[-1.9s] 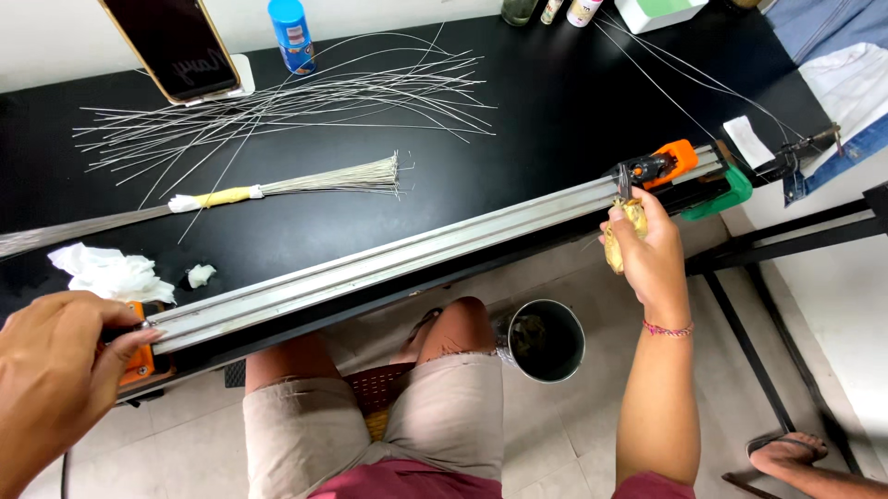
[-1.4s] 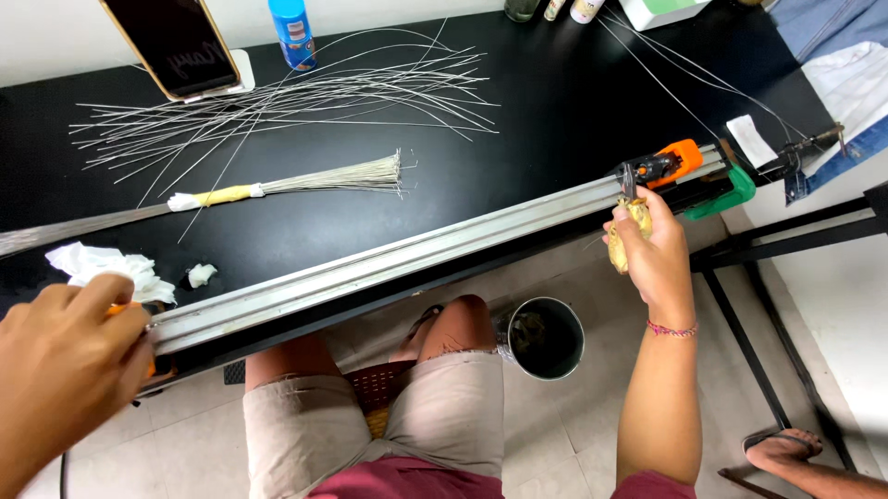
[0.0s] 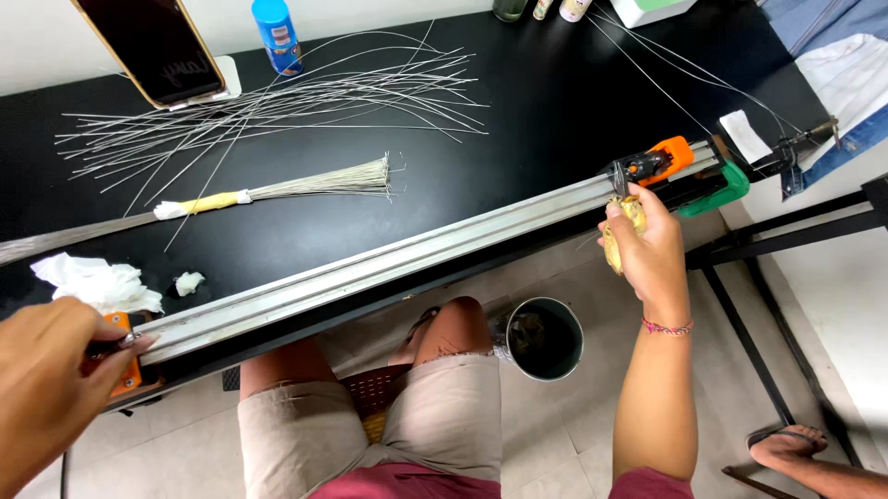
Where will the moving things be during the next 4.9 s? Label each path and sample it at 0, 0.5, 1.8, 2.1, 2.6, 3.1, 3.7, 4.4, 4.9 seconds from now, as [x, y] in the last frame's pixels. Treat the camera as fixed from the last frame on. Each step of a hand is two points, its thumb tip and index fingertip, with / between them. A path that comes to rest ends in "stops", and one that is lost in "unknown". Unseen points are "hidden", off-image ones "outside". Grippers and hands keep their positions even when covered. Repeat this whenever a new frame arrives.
pliers with yellow wrapped handles: [623, 215] [626, 228] [562, 222] [563, 223] [558, 222] [558, 221] [555, 223] [493, 258] [424, 280]
right hand: [613, 207]/[618, 187] [614, 228]/[622, 208] [551, 233]/[547, 206] [551, 230]/[548, 208] [547, 230]/[547, 207] [547, 228]/[548, 204] [544, 230]/[547, 205] [482, 270]/[481, 235] [414, 292]/[410, 257]

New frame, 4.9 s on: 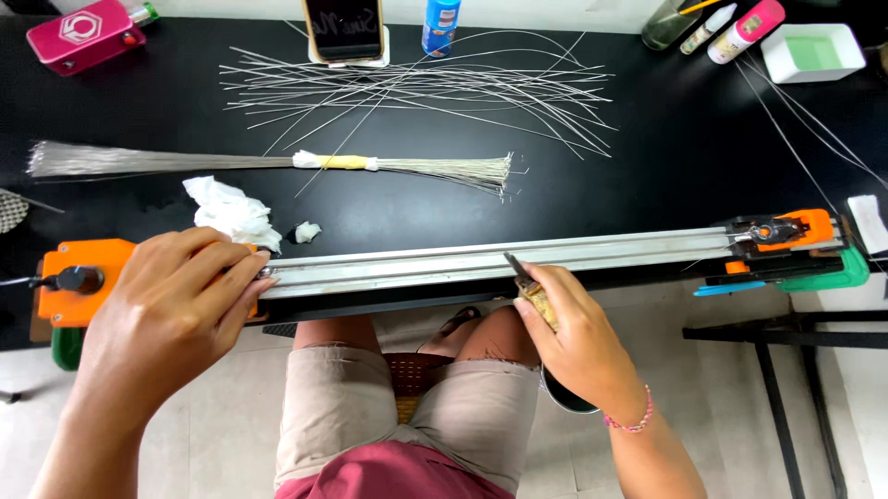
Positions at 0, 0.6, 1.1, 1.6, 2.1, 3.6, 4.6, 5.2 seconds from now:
pliers with yellow wrapped handles: [534, 292] [570, 283] [567, 278] [566, 278] [566, 276] [448, 292] [399, 292] [400, 291]
left hand: [260, 272]/[260, 262] [255, 267]/[257, 266] [251, 271]/[254, 263] [262, 282]/[255, 259] [275, 281]/[257, 267] [250, 272]/[245, 262] [240, 273]/[222, 276] [212, 258]/[216, 295]
right hand: [523, 302]/[523, 266] [560, 292]/[558, 262] [555, 284]/[554, 253] [556, 282]/[558, 254] [554, 281]/[556, 255] [436, 304]/[438, 267] [387, 304]/[394, 265] [388, 301]/[395, 267]

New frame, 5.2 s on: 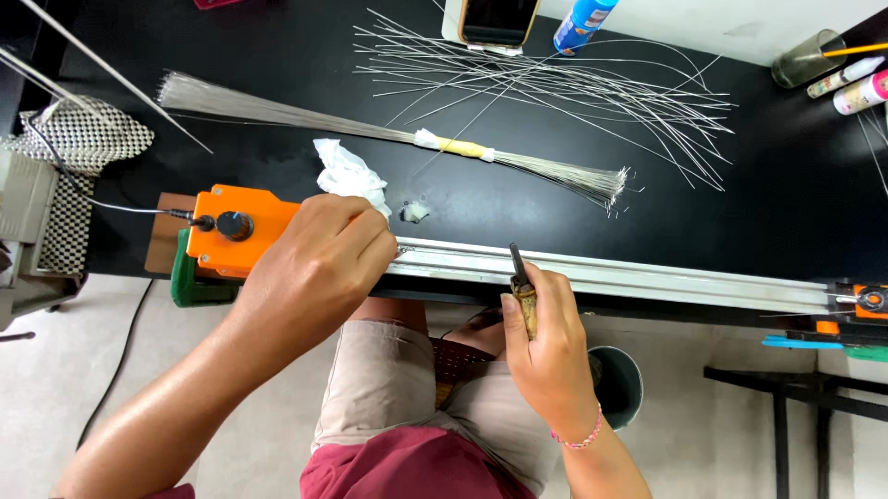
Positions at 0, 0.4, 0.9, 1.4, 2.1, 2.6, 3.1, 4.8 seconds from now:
pliers with yellow wrapped handles: [524, 292] [508, 296] [497, 290] [496, 291] [494, 293] [454, 288] [451, 286] [842, 219]
left hand: [363, 228]/[364, 266] [381, 229]/[375, 252] [371, 238]/[378, 246] [395, 256]/[384, 241] [397, 257]/[388, 234] [379, 231]/[372, 244] [354, 248]/[360, 272] [552, 471]/[538, 461]
right hand: [512, 300]/[519, 267] [497, 306]/[506, 266] [481, 300]/[491, 261] [482, 297]/[489, 264] [480, 300]/[487, 263] [437, 299]/[448, 258] [434, 295]/[446, 257] outside

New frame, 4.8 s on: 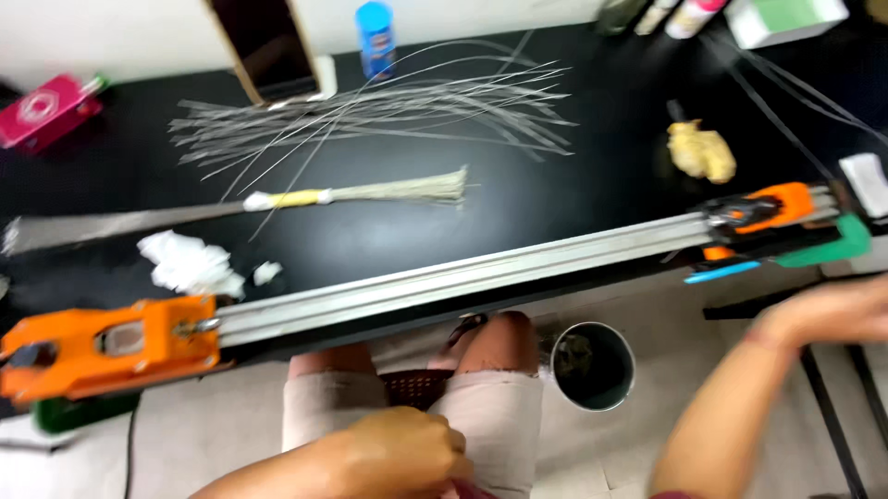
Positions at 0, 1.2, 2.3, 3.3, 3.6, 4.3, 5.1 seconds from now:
blue-handled wire cutters: [724, 272] [710, 267] [724, 288] [663, 469] [660, 487] [738, 355] [711, 281]
single thin metal wire: hidden hidden [528, 219] [550, 211] stops
left hand: [448, 494]/[438, 488] [684, 241]/[686, 246] [644, 231]/[672, 180] [751, 241]/[728, 221] [784, 250]/[740, 211] [742, 246]/[749, 215] [758, 253]/[737, 228]
right hand: outside [706, 255]/[683, 266] [684, 256]/[731, 260] [619, 451]/[637, 463] [617, 471]/[636, 487] [717, 338]/[751, 328] [716, 282]/[705, 248]

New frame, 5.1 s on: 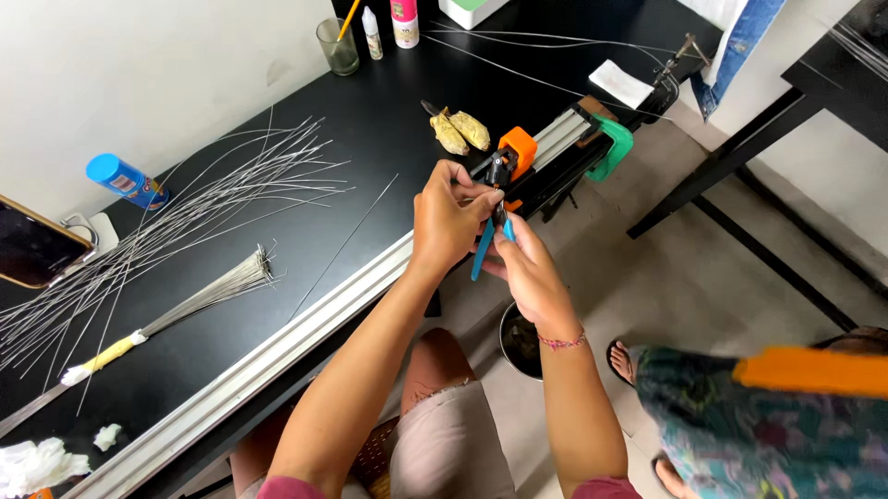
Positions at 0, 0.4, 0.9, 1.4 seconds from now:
blue-handled wire cutters: [494, 237] [493, 237] [512, 258] [533, 281]
left hand: [500, 199]/[472, 189] [496, 196]/[469, 184] [502, 190]/[475, 178] [483, 202]/[452, 186]
right hand: [499, 235]/[485, 209] [498, 236]/[486, 211] [509, 218]/[514, 201] [526, 274]/[513, 260]

